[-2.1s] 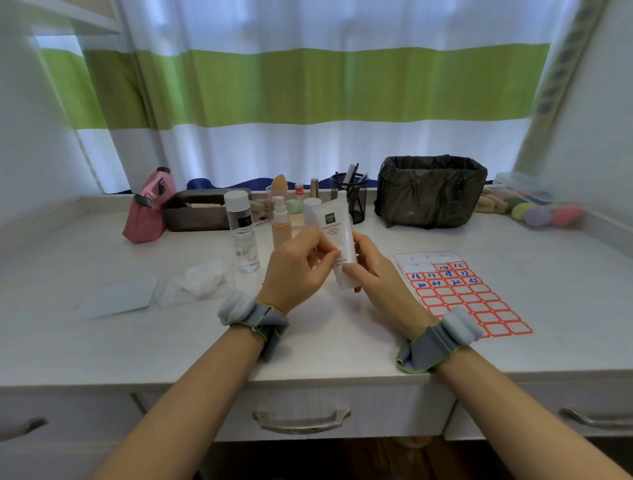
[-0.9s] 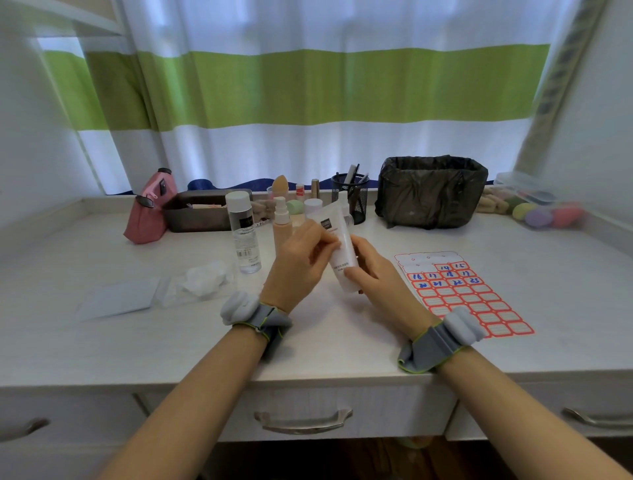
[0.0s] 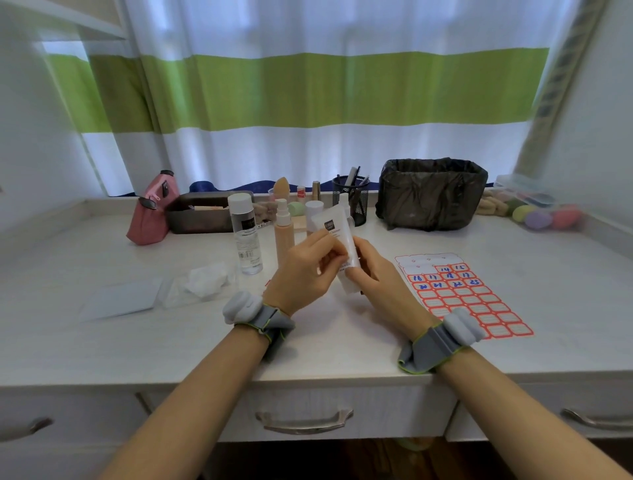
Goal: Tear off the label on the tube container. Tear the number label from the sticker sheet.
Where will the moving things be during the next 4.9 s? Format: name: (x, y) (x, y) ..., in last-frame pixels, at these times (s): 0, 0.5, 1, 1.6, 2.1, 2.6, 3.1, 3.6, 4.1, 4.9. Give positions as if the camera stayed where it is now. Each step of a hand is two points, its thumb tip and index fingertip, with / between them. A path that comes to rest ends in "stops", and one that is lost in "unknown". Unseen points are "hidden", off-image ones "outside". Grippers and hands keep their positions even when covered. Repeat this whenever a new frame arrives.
white cosmetic tube: (342, 240) (348, 235) (359, 230) (380, 223) (381, 231) stops
red-bordered sticker sheet: (462, 293) (462, 293) (462, 293) (462, 293) (462, 293) (462, 293) (462, 293) (483, 315) (491, 310) (479, 310)
left hand: (341, 253)/(340, 254) (344, 254)/(341, 250) (275, 285)/(282, 285) (296, 264)/(296, 266) (306, 274)/(308, 275) (367, 280)/(358, 256) (463, 318)/(432, 262) (465, 339)/(441, 271) (460, 279)/(448, 253) (449, 261)/(447, 254)
right hand: (343, 263)/(339, 236) (344, 257)/(348, 228) (351, 248)/(367, 214) (376, 242)/(383, 219) (379, 250)/(381, 229) (413, 250)/(417, 225) (466, 275)/(482, 253) (478, 265)/(496, 248) (489, 247)/(474, 256) (466, 243)/(452, 257)

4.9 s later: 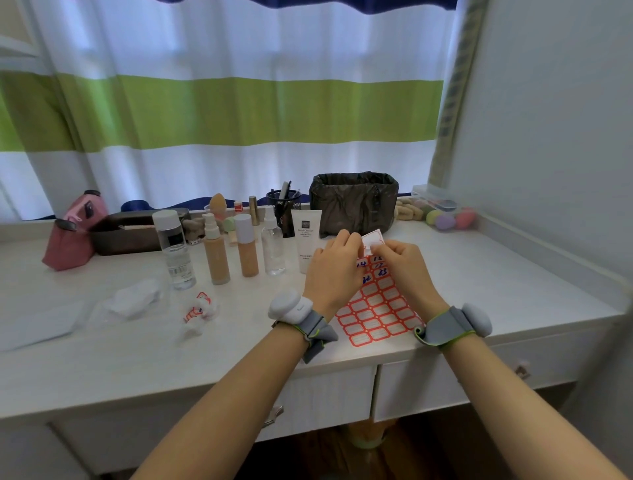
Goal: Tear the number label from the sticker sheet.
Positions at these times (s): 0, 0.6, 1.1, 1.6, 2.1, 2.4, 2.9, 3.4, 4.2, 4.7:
red-bordered sticker sheet: (375, 297) (376, 301) (376, 300) (375, 300) (373, 298) (363, 309) stops
number 14 label: (367, 267) (366, 266) (363, 267) (361, 265) (358, 263) (311, 251) (304, 254) (313, 248) stops
left hand: (363, 261)/(360, 254) (367, 262)/(362, 253) (362, 261)/(359, 253) (362, 259)/(359, 260) (352, 259)/(350, 259) (307, 248)/(305, 245) (303, 248)/(300, 241) (312, 239)/(302, 228) (306, 231)/(303, 206) (309, 236)/(307, 207)
right hand: (374, 243)/(364, 256) (378, 244)/(370, 261) (373, 244)/(364, 256) (377, 242)/(368, 252) (378, 246)/(368, 249) (356, 242)/(361, 223) (307, 229)/(306, 231) (311, 231)/(304, 226) (312, 242)/(309, 224) (321, 235)/(324, 218)

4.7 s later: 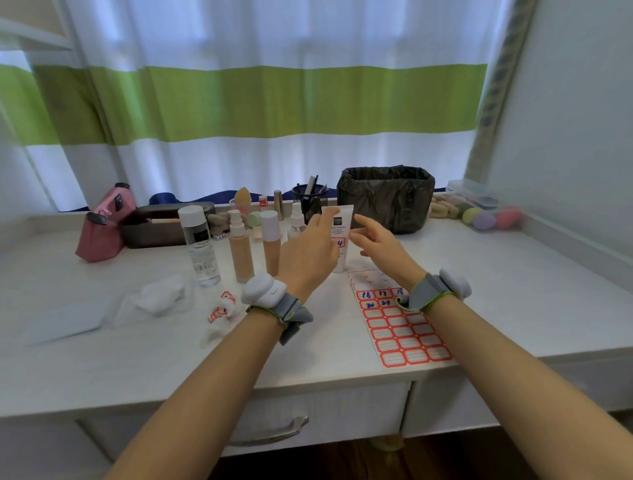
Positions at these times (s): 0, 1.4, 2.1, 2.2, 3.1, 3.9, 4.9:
clear spray bottle: (297, 221) (297, 221) (297, 221) (297, 221) (297, 221) (297, 221) (290, 245)
number 15 label: hidden (399, 267) (398, 272) (398, 273) hidden (325, 253) (284, 261)
left hand: (337, 235)/(336, 204) (404, 267)/(398, 259) (401, 270)/(392, 265) (398, 271)/(390, 264) (402, 265)/(399, 267) (323, 248)/(320, 246) (281, 255)/(280, 256)
right hand: (349, 234)/(352, 215) (410, 259)/(401, 237) (413, 263)/(401, 239) (414, 263)/(400, 239) (418, 261)/(404, 240) (357, 231)/(346, 220) (288, 207)/(297, 216)

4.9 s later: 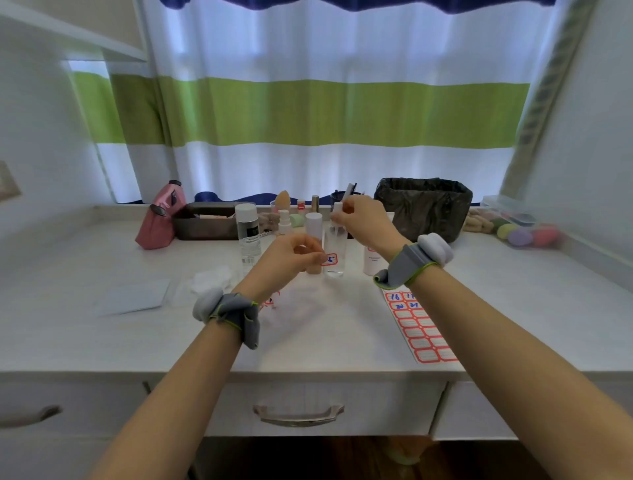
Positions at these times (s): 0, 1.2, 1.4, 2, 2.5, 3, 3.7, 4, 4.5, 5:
clear spray bottle: (335, 245) (346, 257) (346, 258) (344, 258) (345, 258) (339, 256) (335, 247) (340, 238) (337, 238) (341, 244)
number 15 label: (329, 259) (343, 260) (344, 261) (344, 263) (343, 261) (341, 257) (338, 248) (341, 243) (338, 243) (342, 249)
left hand: (327, 254)/(325, 254) (341, 254)/(338, 255) (343, 254)/(339, 256) (344, 257)/(343, 257) (343, 253)/(343, 252) (343, 250)/(333, 225) (333, 240)/(334, 227) (331, 227)/(328, 214) (309, 220)/(314, 218) (315, 226)/(320, 224)
right hand: (334, 211)/(342, 219) (351, 216)/(342, 198) (350, 217)/(342, 201) (335, 212)/(343, 221) (333, 211)/(342, 221) (342, 207)/(344, 221) (337, 214)/(333, 203) (341, 204)/(343, 198) (337, 206)/(342, 206) (342, 211)/(346, 215)

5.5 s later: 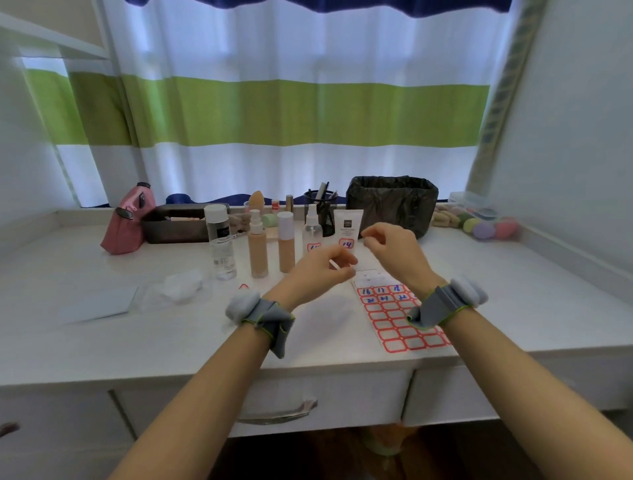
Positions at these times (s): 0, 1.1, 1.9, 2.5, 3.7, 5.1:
red-bordered sticker sheet: (397, 310) (409, 313) (410, 315) (408, 315) (406, 316) (366, 319)
number 19 label: hidden (404, 275) hidden hidden hidden (268, 245)
left hand: (357, 267)/(359, 261) (411, 274)/(403, 265) (412, 272)/(408, 266) (411, 273)/(408, 267) (412, 275)/(408, 273) (265, 233)/(269, 231)
right hand: (367, 234)/(362, 231) (422, 266)/(416, 247) (413, 267)/(409, 257) (415, 268)/(408, 258) (414, 271)/(406, 261) (284, 222)/(279, 199)

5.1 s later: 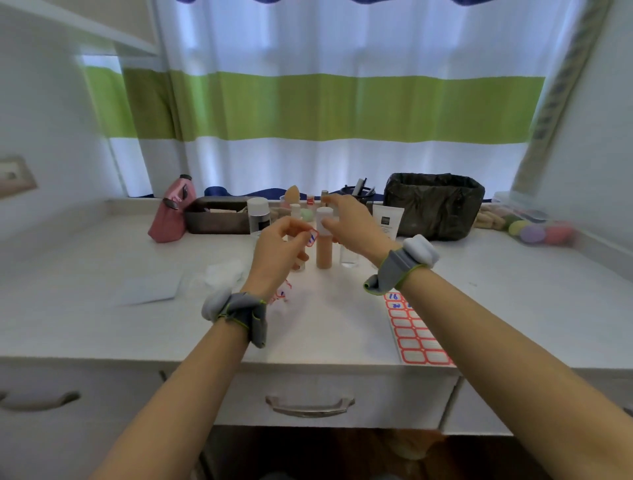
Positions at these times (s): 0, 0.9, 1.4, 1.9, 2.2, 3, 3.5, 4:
number 19 label: (311, 240) (303, 245) (319, 256) (328, 254) (330, 253) (327, 236) (325, 240) (320, 247)
left hand: (308, 228)/(312, 226) (301, 238)/(300, 228) (316, 251)/(319, 251) (324, 247)/(327, 246) (330, 245)/(321, 233) (319, 230)/(328, 223) (315, 224)/(313, 213) (306, 231)/(313, 234)
right hand: (326, 217)/(321, 195) (314, 238)/(318, 221) (322, 217)/(325, 204) (324, 221)/(322, 204) (326, 219)/(322, 208) (327, 229)/(326, 197) (318, 208)/(326, 197) (315, 222)/(326, 217)

